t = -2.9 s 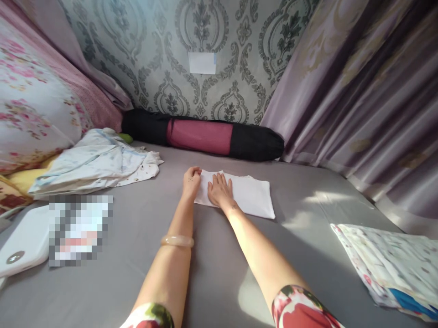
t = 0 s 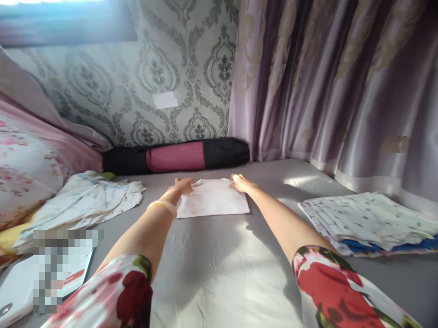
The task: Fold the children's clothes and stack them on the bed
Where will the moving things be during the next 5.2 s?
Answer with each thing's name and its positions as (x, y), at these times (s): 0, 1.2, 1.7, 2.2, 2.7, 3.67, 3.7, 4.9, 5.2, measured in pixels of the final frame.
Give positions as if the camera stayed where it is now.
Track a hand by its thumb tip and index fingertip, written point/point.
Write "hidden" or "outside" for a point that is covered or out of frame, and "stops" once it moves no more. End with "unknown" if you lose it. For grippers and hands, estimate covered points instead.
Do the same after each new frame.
plain white child's garment: (213, 197) (217, 226) (218, 220) (219, 221) (219, 221) (218, 221) (218, 221) (216, 221) (219, 220)
right hand: (230, 185)/(230, 179) (267, 238)/(247, 236) (217, 218)/(212, 207) (231, 212)/(231, 202) (236, 209)/(238, 200) (225, 213)/(226, 203) (225, 213)/(226, 203) (216, 215)/(216, 204) (207, 217)/(210, 205)

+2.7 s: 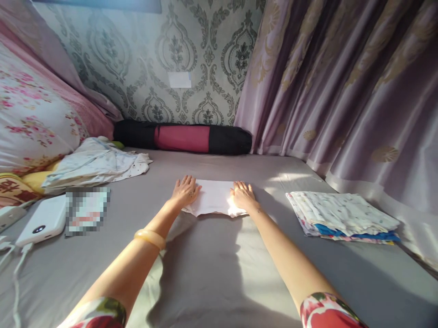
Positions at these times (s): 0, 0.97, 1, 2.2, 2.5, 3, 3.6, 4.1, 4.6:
left hand: (200, 187)/(197, 181) (212, 193)/(210, 186) (212, 193)/(210, 186) (191, 188)/(194, 182) (181, 185)/(184, 180) (176, 187)/(178, 181) (176, 188)/(177, 181) (175, 187)/(177, 179) (197, 189)/(202, 185)
right hand: (232, 189)/(234, 183) (222, 191)/(223, 184) (222, 191)/(223, 184) (213, 191)/(214, 183) (205, 191)/(209, 184) (193, 191)/(196, 182) (188, 190)/(190, 182) (181, 189)/(183, 181) (205, 194)/(206, 185)

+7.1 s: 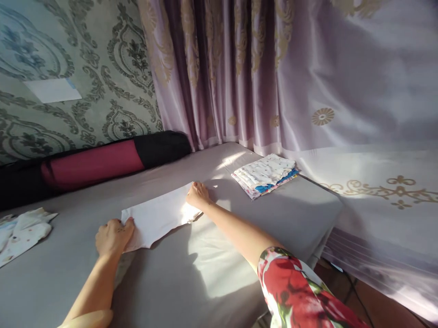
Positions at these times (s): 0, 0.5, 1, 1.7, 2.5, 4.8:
plain white child's garment: (161, 217) (162, 217) (214, 180) (270, 161) (266, 168) hidden
left hand: (130, 218)/(123, 228) (136, 211)/(124, 219) (190, 173)/(184, 176) (250, 161)/(247, 166) (260, 179)/(250, 171) outside

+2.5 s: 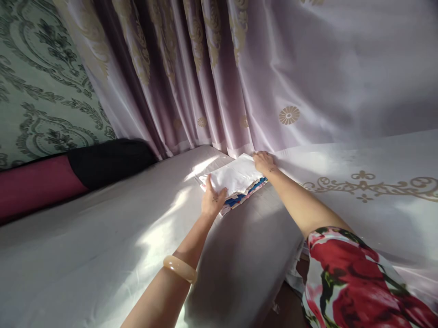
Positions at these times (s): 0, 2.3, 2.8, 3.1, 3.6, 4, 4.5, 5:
plain white child's garment: (234, 176) hidden hidden (218, 188) stops
printed baby shirt with blue trim: hidden hidden hidden outside outside (22, 271) (102, 238) (79, 244)

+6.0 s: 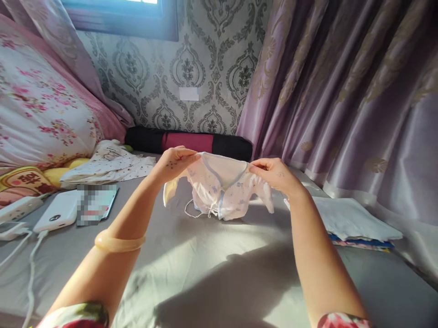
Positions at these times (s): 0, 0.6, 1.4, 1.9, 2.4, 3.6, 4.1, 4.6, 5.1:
printed baby shirt with blue trim: (222, 186) (216, 165) (223, 169) (225, 175) (223, 176) (213, 228) (214, 218) (215, 201) (214, 198)
right hand: (249, 167)/(247, 168) (249, 143)/(247, 146) (245, 159)/(249, 160) (239, 157)/(243, 159) (241, 150)/(243, 153) (235, 188)/(234, 194) (230, 185)/(231, 188) (229, 176)/(230, 178) (246, 176)/(245, 181)

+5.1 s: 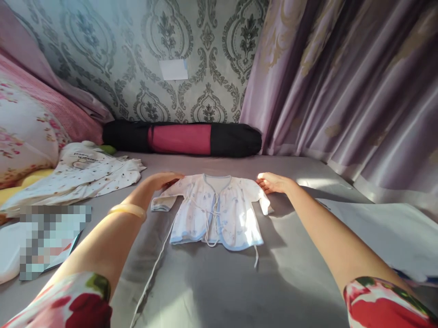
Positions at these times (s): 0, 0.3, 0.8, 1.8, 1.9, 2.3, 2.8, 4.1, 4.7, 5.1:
left hand: (188, 176)/(182, 184) (180, 182)/(180, 181) (169, 183)/(163, 185) (207, 226)/(207, 222) (206, 234)/(205, 227) (196, 223)/(197, 229) (208, 220)/(205, 230) (176, 233)/(173, 224) (204, 224)/(207, 223) (209, 230)/(207, 212)
right hand: (256, 178)/(255, 185) (264, 186)/(260, 184) (275, 190)/(278, 191) (230, 195)/(227, 198) (222, 208)/(222, 209) (225, 227)/(223, 221) (226, 213)/(226, 213) (255, 237)/(261, 245) (212, 189)/(213, 190) (214, 189)/(213, 189)

